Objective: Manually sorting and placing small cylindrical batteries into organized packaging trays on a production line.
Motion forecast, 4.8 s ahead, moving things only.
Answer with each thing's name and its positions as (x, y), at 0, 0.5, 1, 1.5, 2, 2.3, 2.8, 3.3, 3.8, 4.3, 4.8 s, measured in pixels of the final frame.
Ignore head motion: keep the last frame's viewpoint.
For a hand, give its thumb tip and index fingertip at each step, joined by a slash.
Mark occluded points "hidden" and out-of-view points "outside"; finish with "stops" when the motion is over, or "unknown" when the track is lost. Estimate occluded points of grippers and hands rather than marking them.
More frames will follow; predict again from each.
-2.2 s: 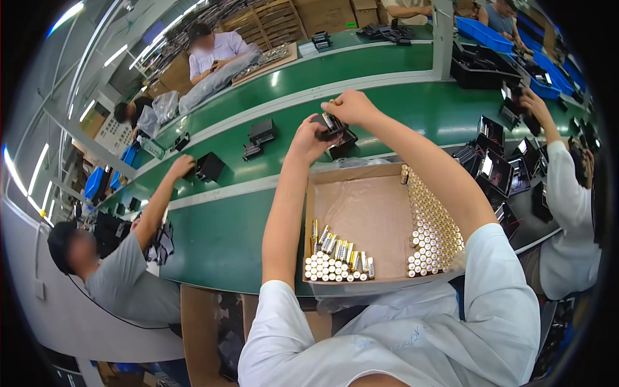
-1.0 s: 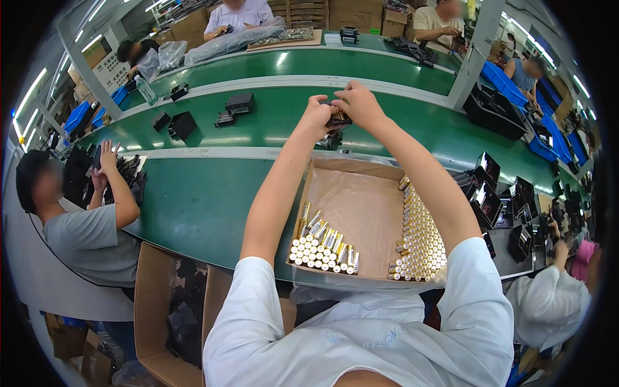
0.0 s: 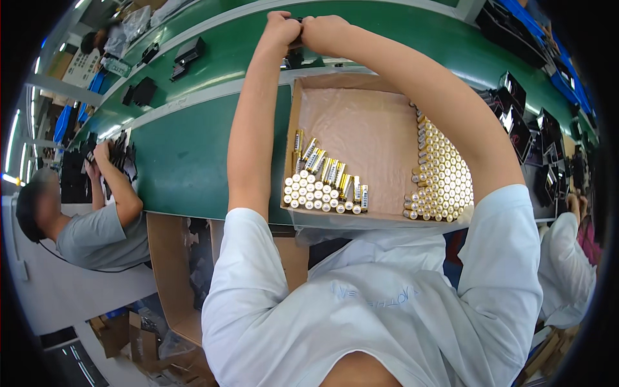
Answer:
black plastic battery housing: (295, 44) (237, 66) stops
handful of gold AA batteries: hidden (360, 193) (359, 174) (357, 149) (384, 107) (393, 123) (401, 112) (393, 129) (381, 158) (385, 163) (374, 156)
left hand: (302, 26)/(289, 17) (259, 13)/outside (265, 16)/outside (279, 17)/(272, 1) (306, 20)/(309, 15) (309, 23)/(311, 19) (311, 27)/(315, 23) stops
right hand: (305, 40)/(316, 36) (363, 193)/(389, 192) (359, 190)/(384, 181) (362, 156)/(373, 143) (375, 109)/(371, 119) (382, 113)/(374, 125) (393, 101)/(376, 109) (386, 122)/(375, 129) (384, 153)/(393, 148) (370, 155)/(372, 170) (362, 171)/(371, 173)

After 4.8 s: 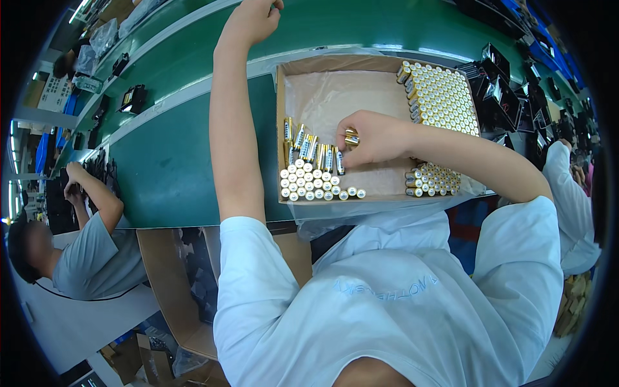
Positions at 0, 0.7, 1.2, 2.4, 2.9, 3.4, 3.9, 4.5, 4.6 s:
handful of gold AA batteries: (351, 137) (323, 149) (337, 126) (314, 133) (306, 121) (302, 123) (340, 13) (296, 4) (296, 6)
right hand: (340, 155)/(350, 156) (324, 164)/(348, 146) (337, 131)/(350, 132) (308, 148)/(332, 133) (301, 134)/(327, 123) (311, 136)/(321, 121) outside/(334, 10) outside/(281, 1) outside/(277, 2)

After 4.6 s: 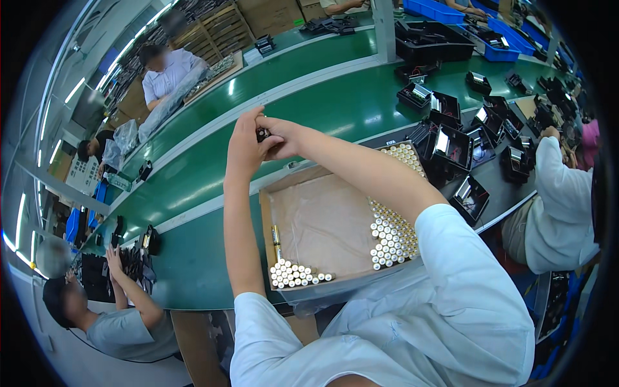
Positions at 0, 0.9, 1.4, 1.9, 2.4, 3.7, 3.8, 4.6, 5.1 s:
handful of gold AA batteries: (263, 134) (287, 142) (280, 142) (285, 145) (281, 146) (263, 156) (266, 155) (314, 91) (299, 99)
black plastic battery housing: hidden hidden (366, 86) (366, 86) (366, 86) (315, 99) (317, 99) (298, 112) (295, 115)
left hand: (280, 142)/(264, 111) (289, 150)/(286, 121) (291, 150)/(284, 120) (290, 154)/(290, 124) (283, 157)/(288, 127) (347, 94)/(339, 86) (350, 97)/(342, 88) (289, 121)/(284, 114) (296, 124)/(284, 103)
right hand: (251, 125)/(249, 135) (274, 134)/(271, 141) (273, 133)/(268, 139) (273, 136)/(270, 146) (271, 132)/(266, 140) (266, 143)/(264, 150) (267, 142)/(266, 151) (302, 95)/(305, 94) (295, 107)/(300, 101)

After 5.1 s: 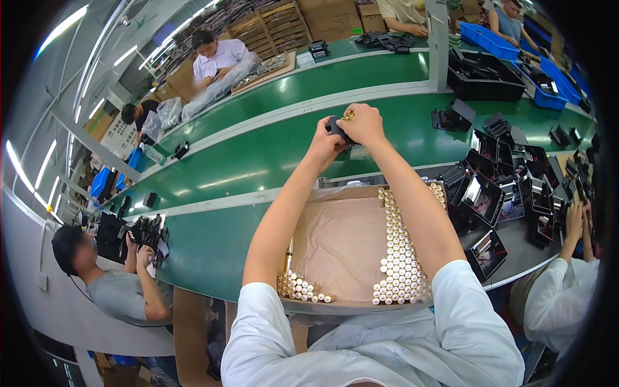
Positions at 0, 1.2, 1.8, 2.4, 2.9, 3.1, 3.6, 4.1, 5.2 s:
handful of gold AA batteries: (348, 116) (321, 134) (307, 121) (298, 148) (293, 146) (319, 136) (329, 128) (321, 104) (310, 131)
black plastic battery housing: (340, 133) (270, 165) (252, 171) (231, 180) (234, 177) (237, 181) (153, 219) stops
black plastic battery housing: (454, 116) (454, 116) (454, 116) (454, 116) (454, 116) (454, 116) (356, 136) (330, 136) (319, 152)
left hand: (341, 141)/(333, 117) (306, 132)/(299, 130) (305, 139)/(292, 130) (292, 136)/(284, 137) (283, 138)/(274, 136) (268, 150)/(259, 140) (294, 145)/(286, 132) (302, 136)/(305, 133) (300, 136)/(296, 132)
right hand: (343, 123)/(349, 118) (313, 141)/(317, 133) (295, 127)/(307, 123) (300, 158)/(304, 152) (299, 152)/(303, 152) (325, 134)/(328, 130) (319, 135)/(322, 137) (307, 101)/(313, 106) (297, 139)/(305, 136)

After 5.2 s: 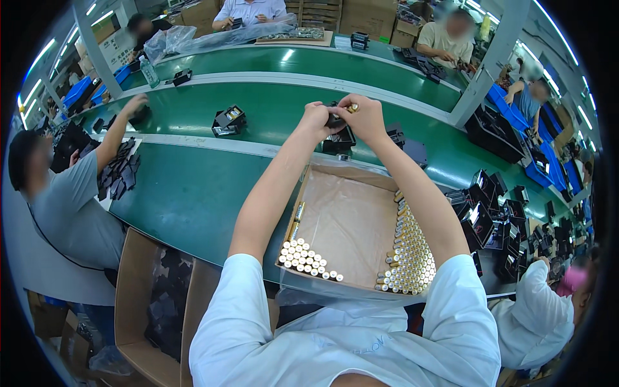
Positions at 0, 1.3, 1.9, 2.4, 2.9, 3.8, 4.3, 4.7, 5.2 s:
handful of gold AA batteries: (352, 107) (324, 110) (346, 119) (363, 127) (365, 117) (363, 96) (357, 111) (346, 107) hidden
black plastic battery housing: (338, 131) (295, 125) (296, 123) (206, 129) stops
black plastic battery housing: (408, 148) (408, 148) (408, 148) (408, 148) (332, 126) (345, 123) (343, 129) (346, 126) (327, 129)
left hand: (331, 108)/(324, 103) (317, 102)/(309, 104) (302, 107)/(290, 103) (309, 117)/(319, 99) (312, 112)/(309, 103) (337, 103)/(333, 100) (340, 108)/(339, 106) (342, 122)/(333, 105) (328, 115)/(323, 103)
right hand: (337, 109)/(345, 110) (328, 108)/(332, 106) (309, 128)/(312, 127) (357, 116)/(354, 121) (360, 111)/(358, 118) (352, 98)/(353, 97) (349, 110)/(347, 105) (345, 104)/(345, 105) (332, 128)/(341, 124)

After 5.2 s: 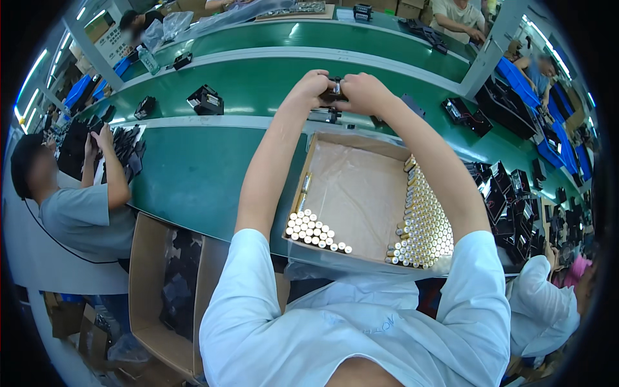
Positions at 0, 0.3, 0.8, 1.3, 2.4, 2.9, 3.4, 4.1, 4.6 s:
black plastic battery housing: (330, 97) (322, 100) (278, 97) stops
black plastic battery housing: (410, 106) (410, 106) (358, 89) (358, 105) (343, 96) (341, 92) (346, 98) (330, 92) (321, 91)
gold AA battery: hidden hidden hidden hidden (308, 214) (341, 127) (350, 79) hidden hidden
gold AA battery: (348, 250) (348, 250) (348, 250) (348, 250) (348, 250) (348, 250) (348, 250) (348, 248) (348, 168)
left hand: (332, 85)/(327, 73) (320, 85)/(315, 73) (330, 81)/(325, 80) (347, 78)/(343, 71) (343, 78)/(343, 71) (340, 78)/(340, 73) (346, 70)/(353, 76) (340, 82)/(328, 71) (326, 82)/(318, 68)
right hand: (338, 98)/(346, 93) (334, 99)/(341, 92) (351, 81)/(348, 80) (362, 87)/(357, 77) (309, 212)/(308, 217) (335, 128)/(335, 134) (346, 79)/(356, 81) (351, 239)/(352, 233) (350, 158)/(343, 159)

